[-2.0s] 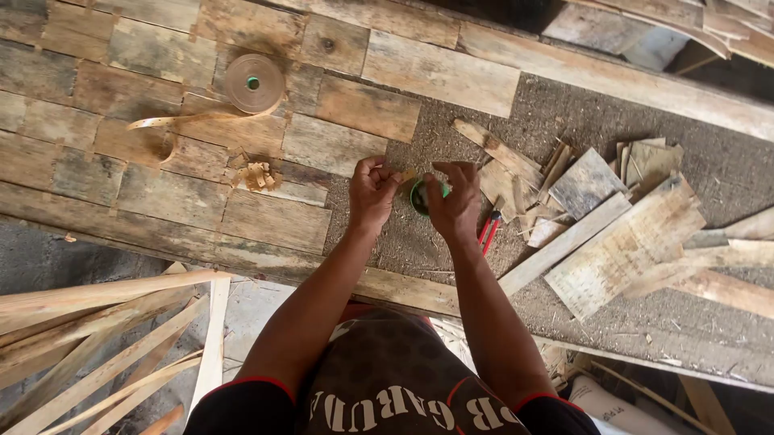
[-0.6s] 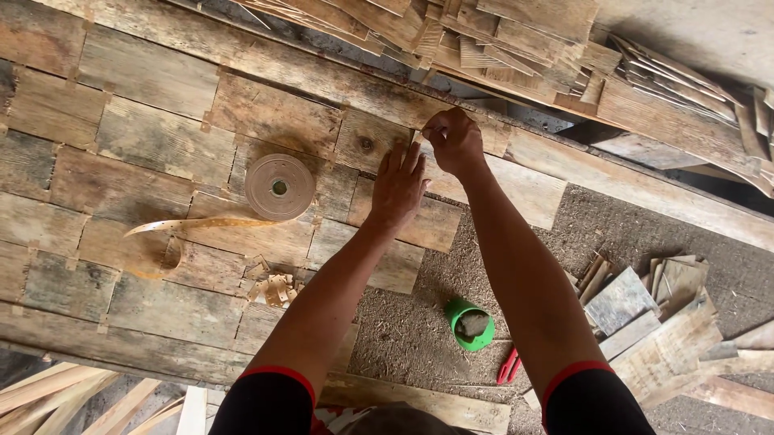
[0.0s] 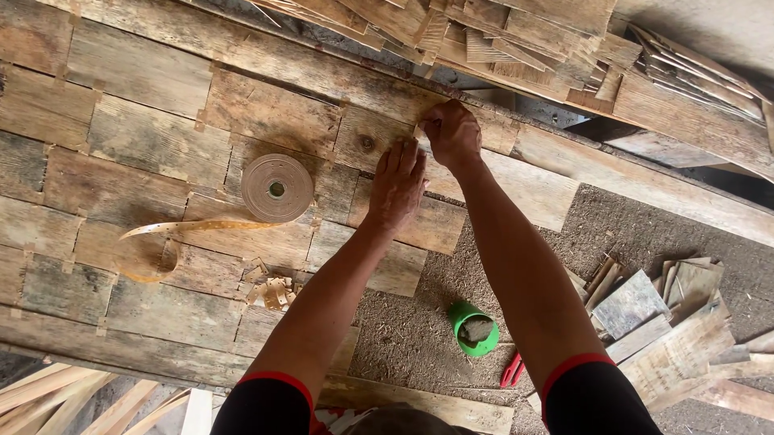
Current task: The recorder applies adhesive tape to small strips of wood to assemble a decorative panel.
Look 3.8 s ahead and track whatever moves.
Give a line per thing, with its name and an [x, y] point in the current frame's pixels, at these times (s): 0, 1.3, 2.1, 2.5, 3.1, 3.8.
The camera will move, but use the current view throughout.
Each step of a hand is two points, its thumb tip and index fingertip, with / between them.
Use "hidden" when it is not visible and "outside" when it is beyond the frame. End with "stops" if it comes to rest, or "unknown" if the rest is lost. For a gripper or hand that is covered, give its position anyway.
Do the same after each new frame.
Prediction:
left hand: [431, 179]/[419, 146] [424, 178]/[418, 148] [424, 176]/[418, 150] [430, 179]/[421, 148] [423, 180]/[421, 154] [422, 207]/[419, 176]
right hand: [423, 121]/[422, 120] [412, 119]/[435, 114] [420, 118]/[437, 115] [414, 129]/[436, 113] [469, 252]/[481, 234] [468, 348]/[511, 313]

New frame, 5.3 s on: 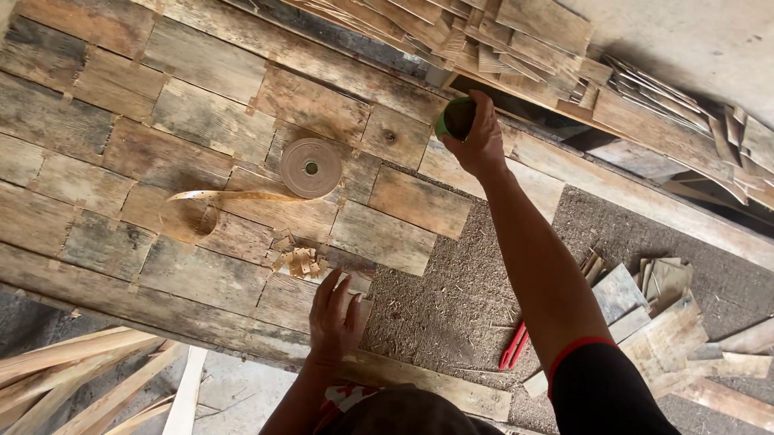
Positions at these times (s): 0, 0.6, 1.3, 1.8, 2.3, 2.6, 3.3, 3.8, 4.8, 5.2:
small piece of brown tape: hidden hidden hidden hidden hidden hidden [310, 303] [320, 305] [417, 249] [445, 194]
left hand: [356, 294]/[349, 275] [350, 282]/[340, 266] [373, 293]/[370, 279] [422, 327]/[421, 322] [336, 329]/[337, 335] [319, 371]/[318, 372] [311, 409]/[310, 408] [312, 393]/[311, 388] [404, 241]/[403, 234] [442, 188]/[441, 187]
right hand: [440, 139]/[471, 91] [429, 139]/[458, 85] [463, 271]/[481, 254] [532, 357]/[538, 345] [460, 327]/[460, 320] [370, 314]/[369, 304] [309, 303]/[304, 289] [321, 298]/[318, 293] [432, 254]/[432, 239] [453, 193]/[451, 189]

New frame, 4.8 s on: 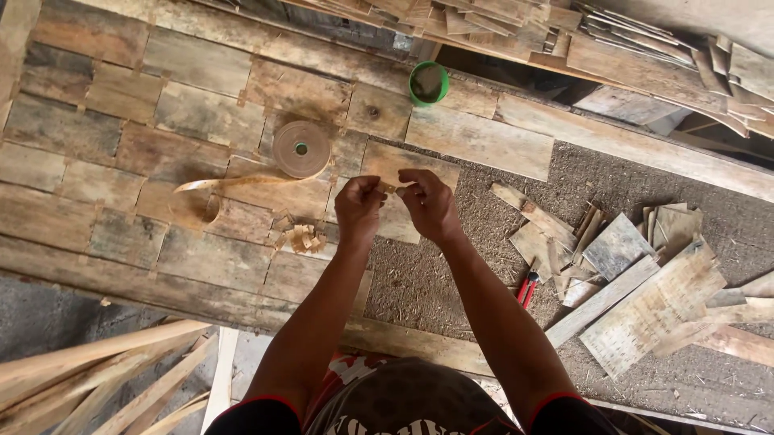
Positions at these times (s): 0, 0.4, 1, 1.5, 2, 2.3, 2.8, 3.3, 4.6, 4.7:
small piece of brown tape: [392, 188] [414, 137] [431, 74] [430, 75] [435, 80] [435, 73] [430, 73] [425, 77] [511, 119] [509, 117]
left hand: [381, 185]/[380, 179] [411, 131]/[411, 130] [421, 71]/[422, 61] [430, 72]/[399, 72] [426, 72]/[395, 73] [418, 62]/[408, 46] [420, 71]/[411, 49] [418, 70]/[406, 50] [477, 138]/[489, 121] [480, 137]/[493, 114]
right hand: [403, 188]/[402, 174] [422, 134]/[420, 131] [437, 77]/[451, 62] [437, 75]/[453, 61] [445, 80]/[461, 65] [448, 70]/[456, 54] [443, 67]/[454, 46] [426, 78]/[441, 73] [517, 114]/[518, 117] [512, 115]/[514, 117]

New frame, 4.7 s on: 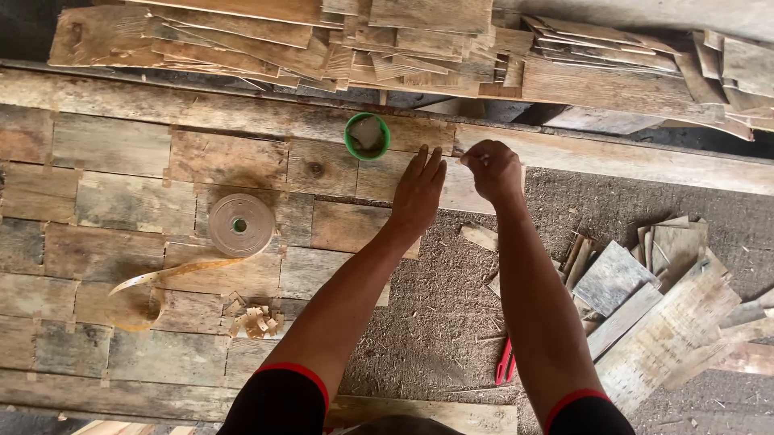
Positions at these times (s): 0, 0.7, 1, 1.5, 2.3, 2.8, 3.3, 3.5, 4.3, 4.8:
small piece of brown tape: [461, 160] [453, 154] stops
right hand: [464, 157]/[467, 158] [460, 146]/[457, 150] [458, 143]/[456, 146] [453, 147]/[462, 145] [454, 145]/[463, 146] [451, 144]/[463, 149] [446, 145]/[470, 153] [450, 142]/[475, 156] [461, 136]/[468, 143] [446, 152]/[469, 144]

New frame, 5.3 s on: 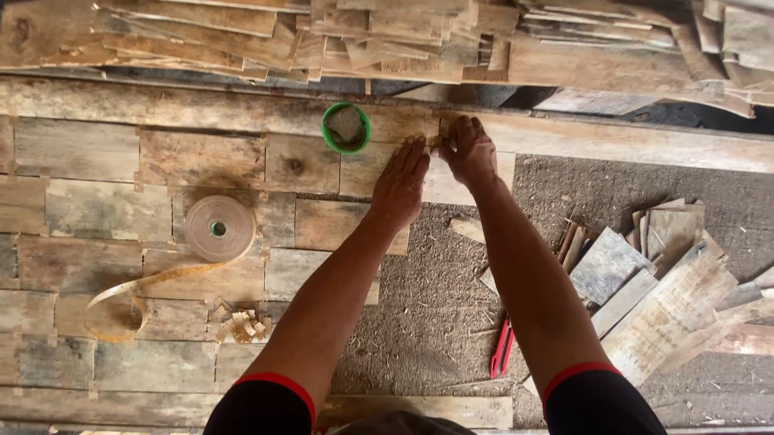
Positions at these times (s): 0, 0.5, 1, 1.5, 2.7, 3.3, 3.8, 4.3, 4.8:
narrow brown wood veneer strip: [572, 254] [572, 254] [572, 254] [572, 254] [575, 255] [640, 273] [553, 285] [422, 316] [356, 254]
left hand: [417, 180]/[426, 152] [407, 172]/[420, 155] [439, 279]/[436, 246] [414, 390]/[403, 354] [416, 405]/[402, 352] [415, 403]/[402, 352] [424, 377]/[410, 348] [396, 326]/[400, 323] [333, 258]/[341, 259]
right hand: [440, 147]/[455, 130] [491, 206]/[487, 210] [459, 357]/[461, 352] [526, 324]/[528, 319] [554, 267]/[543, 257] [635, 276]/[632, 279] [555, 295]/[548, 298] [426, 323]/[418, 324] [445, 366]/[437, 353]

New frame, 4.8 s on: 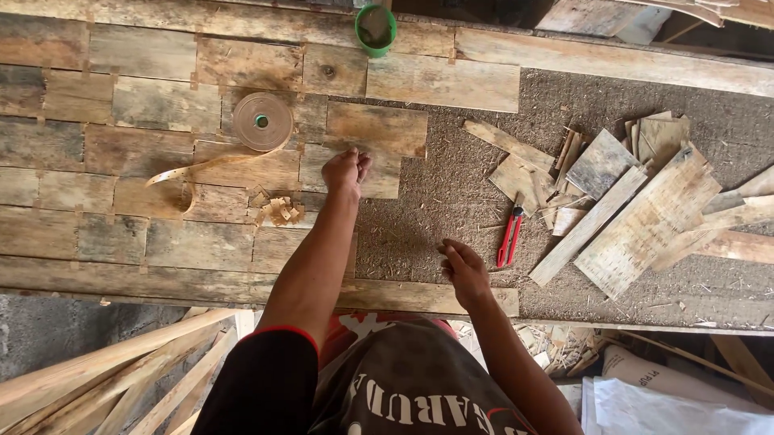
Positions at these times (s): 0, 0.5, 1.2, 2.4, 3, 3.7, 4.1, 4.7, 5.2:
narrow brown wood veneer strip: [375, 145] [375, 137] [383, 152] [446, 196] [445, 194] [446, 195] [445, 194] stops
red utility knife: [510, 233] [510, 233] [510, 233] [509, 224] [449, 174] [449, 172] stops
left hand: [355, 149]/[361, 152] [357, 143]/[360, 143] [362, 144]/[368, 149] [426, 182]/[424, 185] [440, 249]/[441, 199] [441, 246]/[442, 195] [440, 245]/[440, 194] stops
right hand: [450, 248]/[443, 241] [444, 251]/[439, 244] [475, 247]/[479, 240] [494, 242]/[501, 230] [451, 197]/[460, 169] [445, 193]/[457, 170] [450, 203]/[456, 169] [453, 199]/[457, 165] [459, 198]/[456, 164]

